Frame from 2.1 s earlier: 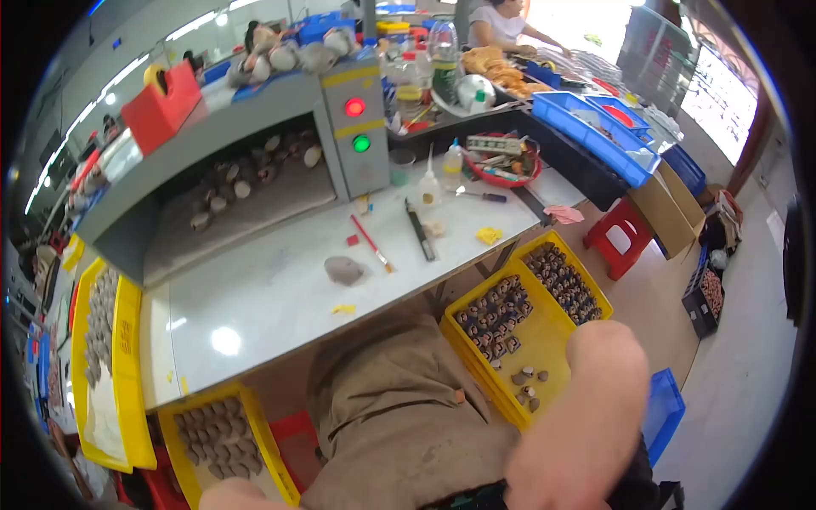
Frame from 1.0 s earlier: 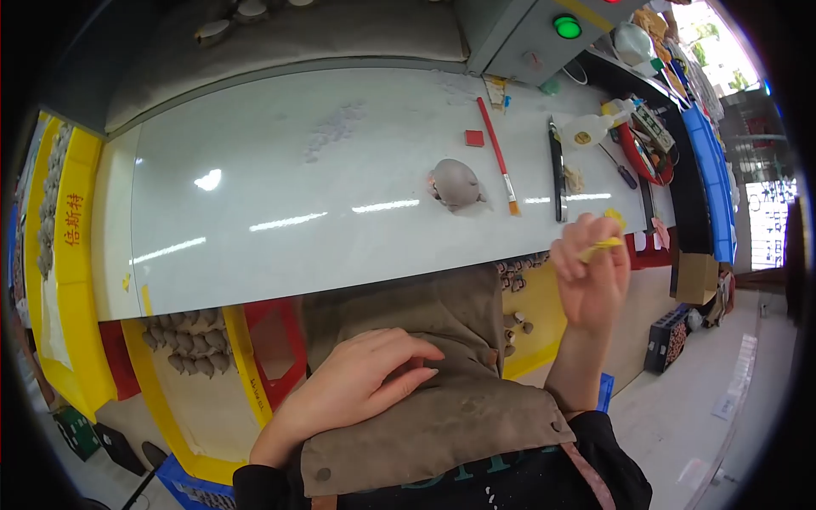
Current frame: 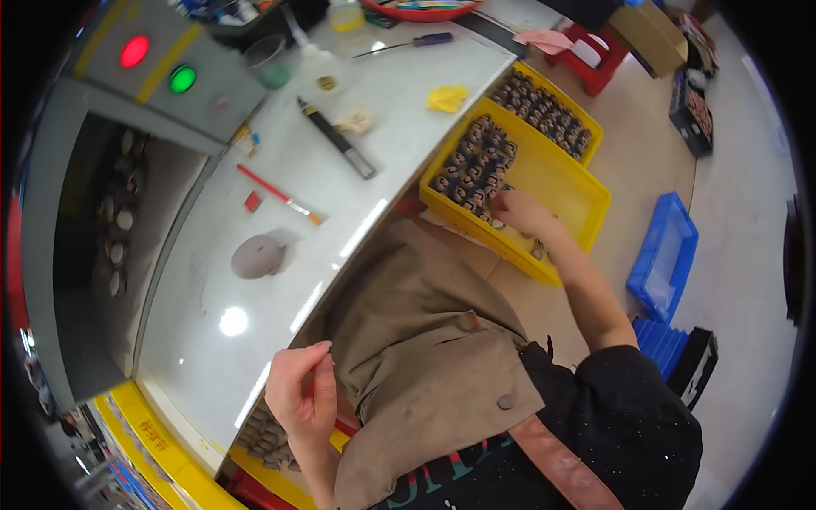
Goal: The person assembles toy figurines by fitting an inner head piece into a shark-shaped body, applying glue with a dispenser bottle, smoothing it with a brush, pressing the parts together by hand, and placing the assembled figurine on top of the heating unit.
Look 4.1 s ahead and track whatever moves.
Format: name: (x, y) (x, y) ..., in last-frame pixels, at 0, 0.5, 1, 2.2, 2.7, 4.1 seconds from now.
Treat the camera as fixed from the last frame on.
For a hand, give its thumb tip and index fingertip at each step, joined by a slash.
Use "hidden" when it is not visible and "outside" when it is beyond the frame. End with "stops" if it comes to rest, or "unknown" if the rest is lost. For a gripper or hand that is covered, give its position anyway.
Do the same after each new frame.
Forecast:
left hand: (326, 355)/(320, 349) (342, 272)/(341, 263) (348, 271)/(352, 261) (198, 349)/(172, 300) (139, 188)/(131, 187) (329, 382)/(335, 344)
right hand: (492, 214)/(497, 211) (422, 147)/(424, 150) (398, 143)/(402, 140) (337, 170)/(332, 194) (328, 196)/(330, 205) (363, 240)/(353, 229)

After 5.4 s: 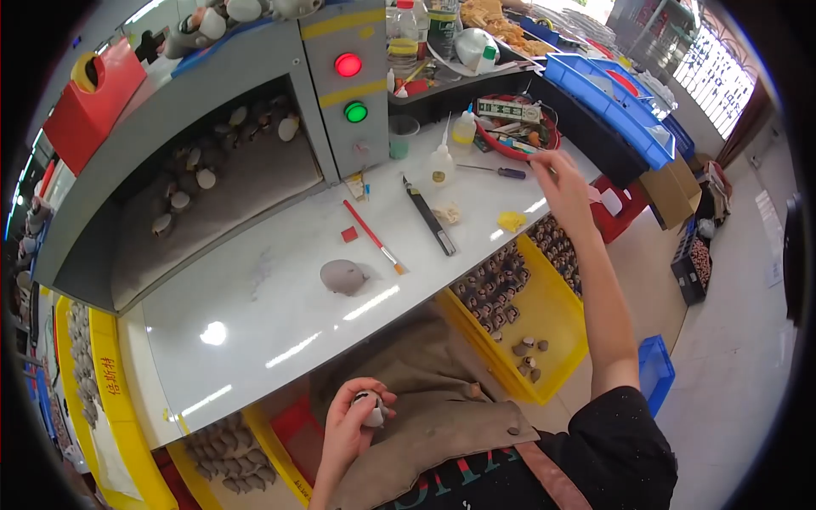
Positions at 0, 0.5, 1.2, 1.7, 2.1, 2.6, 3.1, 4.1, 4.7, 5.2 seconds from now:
gray shark figurine: (370, 409) (370, 417) (373, 409) (378, 397) (394, 415) hidden hidden hidden (339, 390) (379, 400)
thin-framed eyeglasses: hidden hidden (595, 188) (424, 351) (491, 363) (569, 495) outside hidden hidden hidden
left hand: (368, 397)/(375, 386) (359, 393)/(375, 389) (373, 391)/(377, 364) (366, 373)/(368, 345) (378, 382)/(407, 370) outside unknown
right hand: (538, 166)/(536, 158) (542, 142)/(553, 144) (593, 179)/(568, 206) (483, 330)/(469, 342) (582, 331)/(556, 363) (703, 467)/(619, 476) outside (597, 424)/(638, 426) (399, 372)/(396, 331) (387, 423)/(366, 382)

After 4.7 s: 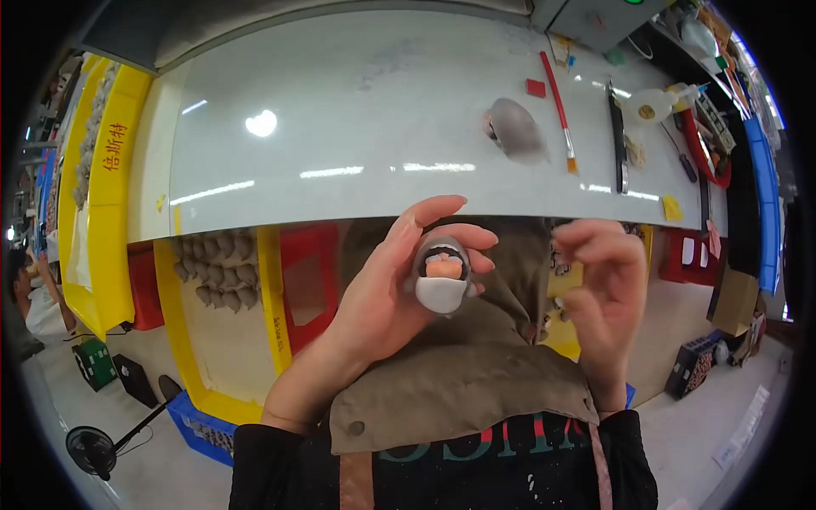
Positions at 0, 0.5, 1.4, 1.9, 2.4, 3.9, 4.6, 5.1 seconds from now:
gray shark figurine: (442, 274) (474, 309) (481, 271) (482, 293) (481, 281) (494, 317) (466, 304) (458, 289)
white glue bottle with long nozzle: (651, 106) (651, 106) (651, 106) (651, 106) (651, 106) (651, 106) (651, 105) (686, 172)
left hand: (401, 213)/(459, 198) (447, 251)/(479, 232) (453, 249)/(485, 239) (475, 275)/(489, 263) (475, 272)/(498, 244) (503, 331)/(508, 301) (477, 327)/(480, 265) (478, 317)/(468, 258)
right hand: (549, 303)/(583, 254) (462, 340)/(472, 278) (473, 303)/(480, 237) (482, 320)/(473, 260) (490, 303)/(494, 248) (503, 343)/(483, 305) (661, 117)/(674, 108) (670, 175)/(675, 153)

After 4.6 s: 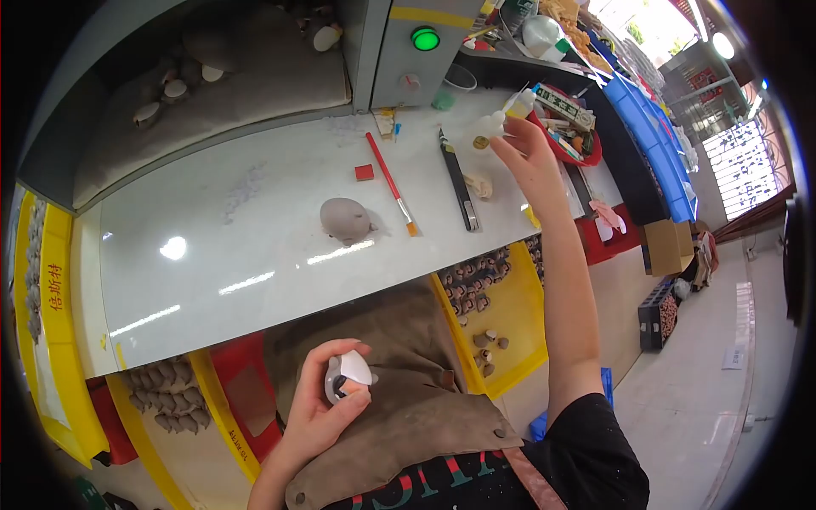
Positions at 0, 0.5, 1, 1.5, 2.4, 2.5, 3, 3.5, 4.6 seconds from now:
gray shark figurine: (349, 379) (338, 369) stops
white glue bottle with long nozzle: (486, 133) (518, 185) (458, 355) (445, 358) (441, 357) (441, 358) (442, 358) (443, 357) (452, 356)
left hand: (365, 394)/(350, 345) (362, 386)/(338, 342) (363, 380)/(338, 334) stops
right hand: (494, 141)/(510, 122) (505, 195)/(507, 171) (466, 391)/(471, 336) (450, 388)/(454, 340) stops

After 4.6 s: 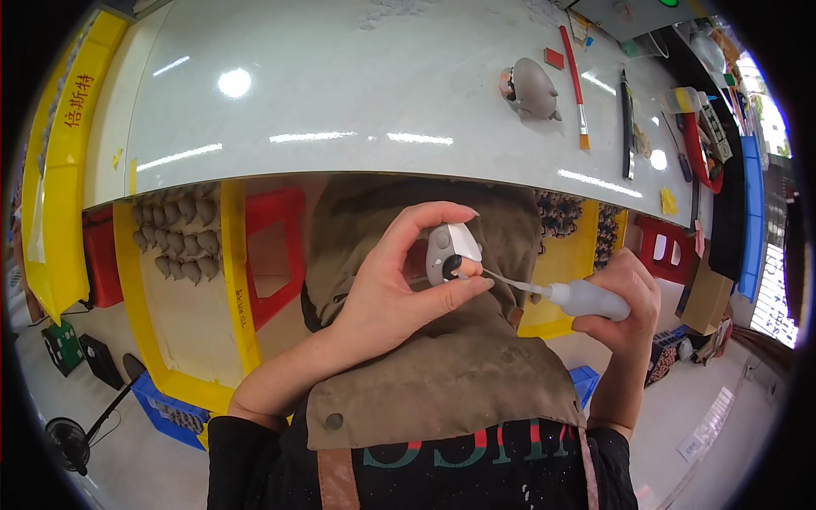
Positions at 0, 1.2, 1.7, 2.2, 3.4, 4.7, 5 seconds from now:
gray shark figurine: (453, 255) (514, 285) (507, 302) (500, 313) (508, 307) (505, 165) (506, 167)
white glue bottle with long nozzle: (588, 300) (669, 136) stops
left hand: (477, 290)/(468, 217) (524, 293)/(521, 251) (514, 318)/(517, 273) (505, 335)/(516, 285) (493, 320)/(488, 258) (518, 190)/(548, 157) (518, 192)/(546, 159)
right hand: (560, 332)/(592, 283) (553, 286)/(519, 241) (530, 317)/(493, 296) (519, 334)/(490, 300) (535, 338)/(499, 316) (523, 196)/(489, 136) (525, 199)/(493, 136)

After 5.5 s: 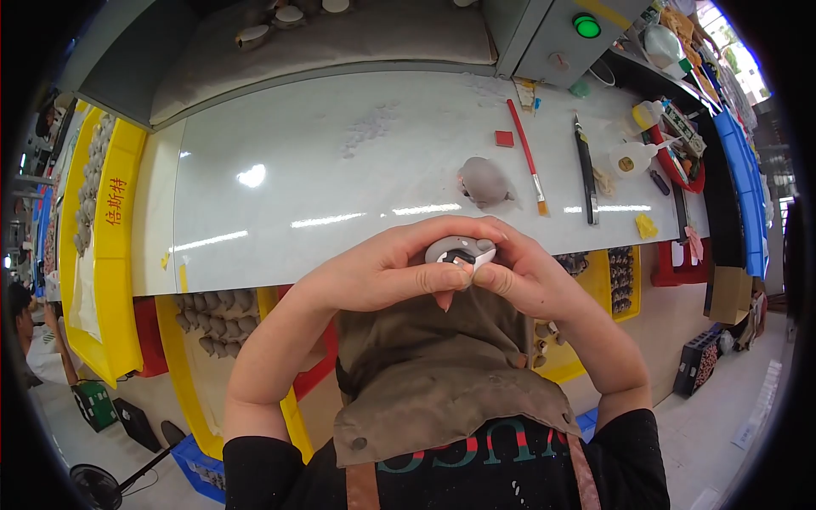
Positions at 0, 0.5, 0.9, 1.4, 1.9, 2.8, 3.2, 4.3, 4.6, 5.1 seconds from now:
gray shark figurine: (459, 254) (459, 254) (459, 254) (460, 255) (459, 256) (456, 309) (432, 326) stops
left hand: (465, 276)/(495, 236) (469, 274)/(493, 235) (467, 275)/(493, 237) (470, 275)/(493, 237) (465, 276)/(492, 238) (467, 331)/(493, 282) (438, 325)/(453, 312) (405, 301)/(446, 317) (411, 303)/(444, 323) (411, 304)/(443, 333)
right hand: (473, 273)/(451, 226) (475, 273)/(451, 227) (475, 273)/(452, 230) (476, 273)/(452, 228) (476, 275)/(453, 226) (466, 327)/(447, 271) (445, 345)/(442, 298) (437, 348)/(424, 300) (440, 350)/(426, 302) (440, 355)/(427, 301)

